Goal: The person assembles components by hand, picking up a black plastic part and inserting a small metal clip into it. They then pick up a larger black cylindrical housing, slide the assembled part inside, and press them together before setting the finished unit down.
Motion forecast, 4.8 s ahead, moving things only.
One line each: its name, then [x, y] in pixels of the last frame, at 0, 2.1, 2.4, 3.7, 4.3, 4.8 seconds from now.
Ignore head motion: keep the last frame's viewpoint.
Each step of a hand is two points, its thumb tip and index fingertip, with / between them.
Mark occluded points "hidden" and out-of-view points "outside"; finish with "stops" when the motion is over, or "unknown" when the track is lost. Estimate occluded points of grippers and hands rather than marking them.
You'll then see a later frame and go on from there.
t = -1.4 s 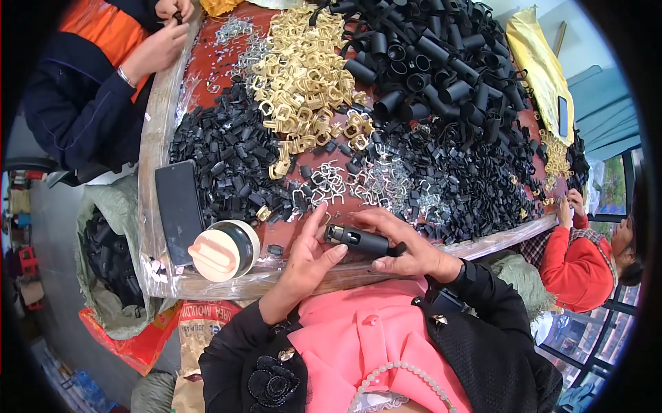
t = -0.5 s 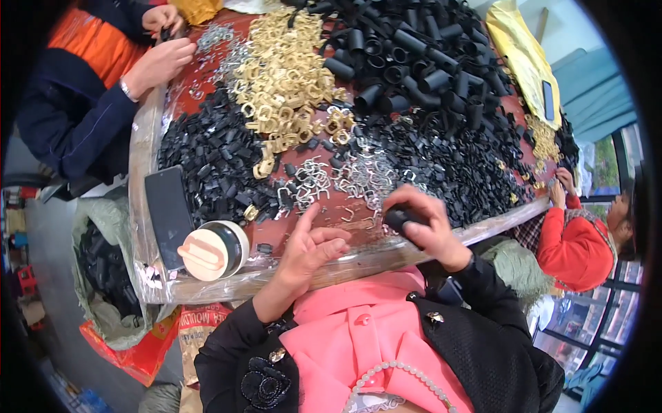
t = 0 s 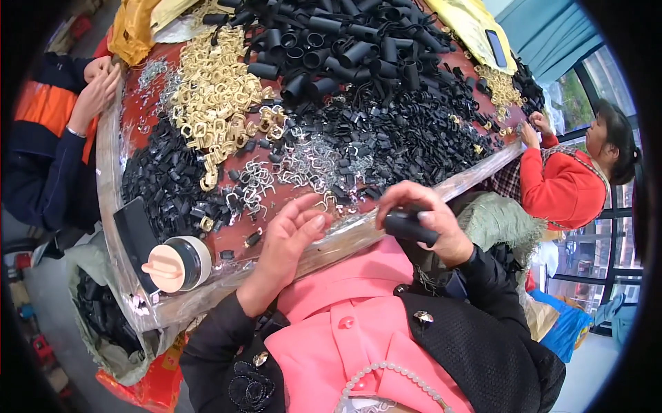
small black plastic insert: hidden hidden [339, 181] [253, 239] [267, 220] [284, 216]
left hand: [315, 215]/[312, 194] [320, 212]/[323, 201] [318, 212]/[322, 201] [262, 250]/[260, 224] [284, 223]/[282, 216] [296, 215]/[292, 208]
right hand: [422, 217]/[383, 203] [426, 132]/[432, 117] [429, 125]/[445, 113] [292, 206]/[283, 201] [290, 201]/[287, 202] [303, 206]/[299, 210]

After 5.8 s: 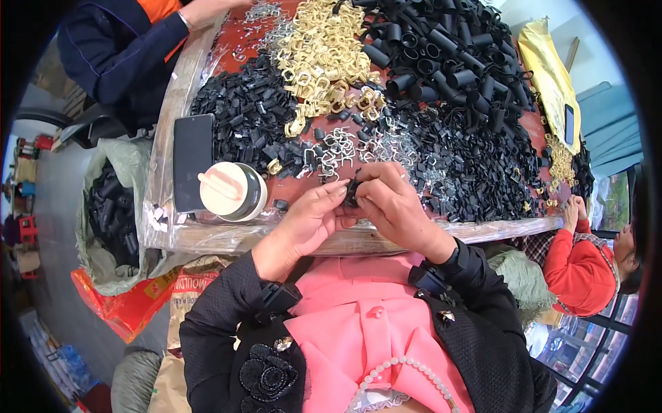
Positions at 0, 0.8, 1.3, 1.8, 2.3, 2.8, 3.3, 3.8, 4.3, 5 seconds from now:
small black plastic insert: [352, 193] [334, 196] [272, 249] [269, 250] [268, 251] [275, 252] [302, 239] [335, 186] [349, 148] [358, 156]
left hand: [341, 189]/[357, 182] [326, 205]/[341, 198] [260, 254]/[277, 243] [254, 255]/[273, 241] [255, 257]/[273, 243] [260, 258]/[278, 244] [288, 243]/[306, 229] [324, 190]/[338, 187] [338, 152]/[349, 150] [345, 157]/[360, 157]
right hand: [364, 200]/[365, 195] [340, 213]/[341, 208] [302, 218]/[286, 208] [307, 204]/[292, 197] [299, 218]/[279, 207] [344, 177]/[324, 156] [340, 211]/[311, 192] [386, 154]/[381, 143] [372, 147]/[374, 141] [373, 142]/[379, 138]

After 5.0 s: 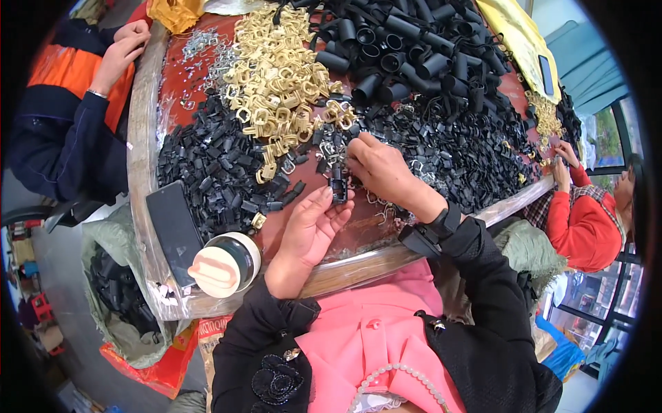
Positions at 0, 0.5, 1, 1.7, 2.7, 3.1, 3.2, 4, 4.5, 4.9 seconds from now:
small black plastic insert: [338, 186] [334, 186] [338, 183] [323, 175] [330, 191] [333, 199] [334, 199] [317, 220] [309, 216] [326, 207]
left hand: [326, 192]/[341, 186] [325, 195]/[336, 184] [331, 197]/[340, 182] [315, 186]/[321, 172] [321, 202]/[329, 190] [324, 212]/[335, 199] [325, 213]/[336, 201] [312, 231]/[321, 219] [306, 228]/[315, 218] [322, 218]/[329, 205]
right hand: [351, 163]/[356, 157] [361, 166]/[361, 171] [345, 176]/[347, 179] [340, 190]/[341, 184] [351, 182]/[353, 185] [352, 204]/[356, 199] [352, 206]/[355, 202] [331, 214]/[330, 201] [325, 140]/[327, 134] [347, 190]/[350, 193]

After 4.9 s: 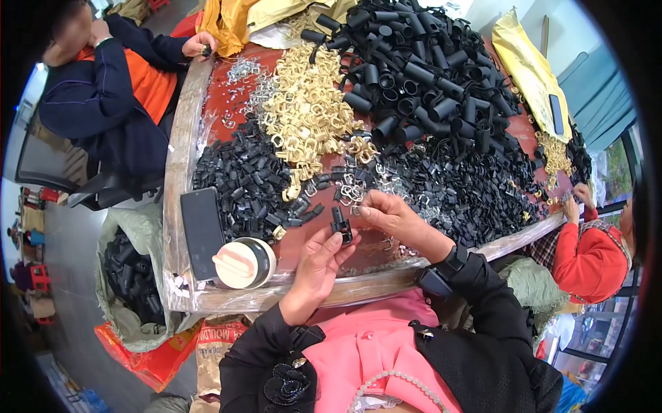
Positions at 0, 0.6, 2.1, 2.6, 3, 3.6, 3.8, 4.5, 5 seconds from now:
small black plastic insert: [341, 226] [359, 232] [342, 242] [330, 232] [350, 231] [362, 235] [369, 237] [376, 246] [367, 249]
gold clip: hidden [365, 235] [342, 250] [332, 240] [343, 240] [359, 239] [367, 242] [371, 246] hidden
black cylindrical housing: hidden hidden hidden hidden hidden hidden hidden [405, 233] [398, 245]
left hand: [337, 235]/[345, 225] [353, 240]/[362, 233] [337, 253]/[348, 247] [331, 244]/[336, 235] [349, 243]/[357, 234] [352, 237]/[365, 239] [358, 237]/[369, 240] [372, 245]/[379, 234] [369, 249]/[371, 239]
right hand: [361, 213]/[364, 217] [373, 228]/[368, 234] [325, 214]/[322, 206] [340, 211]/[339, 204] [360, 236]/[358, 224] [428, 162]/[424, 146] [443, 123]/[433, 106] [412, 237]/[416, 218] [394, 258]/[395, 234]

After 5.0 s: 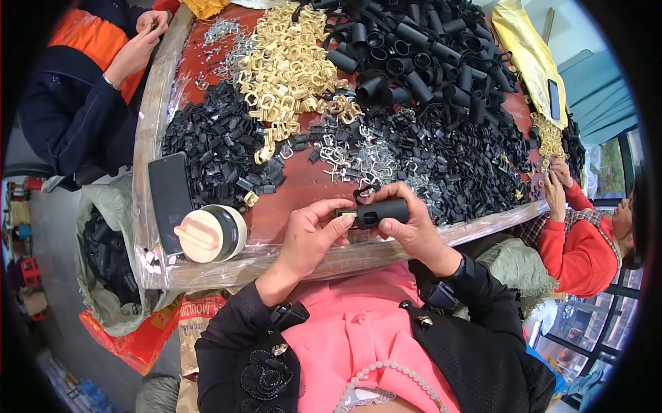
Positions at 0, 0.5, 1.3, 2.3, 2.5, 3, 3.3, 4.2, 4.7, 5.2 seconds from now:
black cylindrical housing: [382, 214] [377, 213] [362, 221] [376, 223] [375, 228] [384, 232] [368, 256] [407, 229] [432, 256] [409, 244]
left hand: [349, 217]/[352, 206] [352, 215]/[354, 200] [354, 219]/[331, 170] [354, 215]/[366, 190] [357, 221]/[365, 191] [368, 231]/[342, 180] [352, 201]/[355, 158] [405, 232]/[405, 219] [433, 264]/[435, 246] [412, 259]/[411, 239]
right hand: [377, 228]/[378, 201] [378, 219]/[375, 200] [387, 252]/[349, 181] [392, 227]/[355, 198] [393, 234]/[359, 202] [416, 228]/[368, 206] [376, 289]/[346, 249] [387, 257]/[412, 191] [414, 278]/[446, 222] [392, 270]/[411, 211]

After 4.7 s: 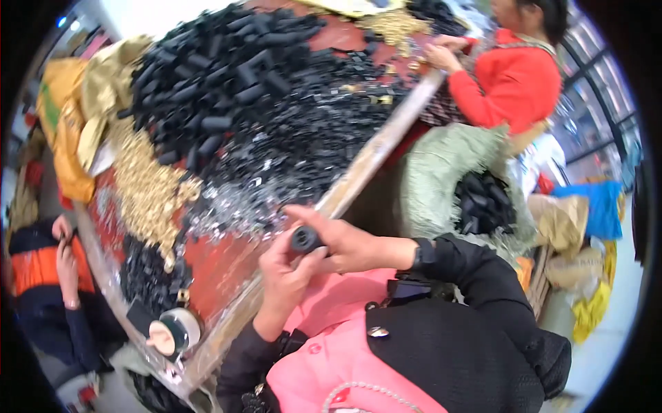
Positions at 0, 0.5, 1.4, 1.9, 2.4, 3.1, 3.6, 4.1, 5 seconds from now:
black cylindrical housing: [305, 242] [285, 248] [258, 255] [239, 275] [245, 277] [248, 279] [247, 277] hidden hidden
left hand: [312, 246]/[305, 230] [296, 256]/[287, 241] [258, 258]/[260, 250] [252, 275]/[243, 255] [257, 280]/[245, 258] [265, 286]/[257, 258] [265, 282]/[258, 258] unknown
right hand: [306, 270]/[287, 209] [290, 276]/[264, 223] [261, 282]/[242, 238] [258, 280]/[227, 255] [274, 281]/[254, 284] [272, 262]/[266, 279] [260, 256]/[262, 275] [300, 244]/[275, 274] [269, 225]/[264, 265]

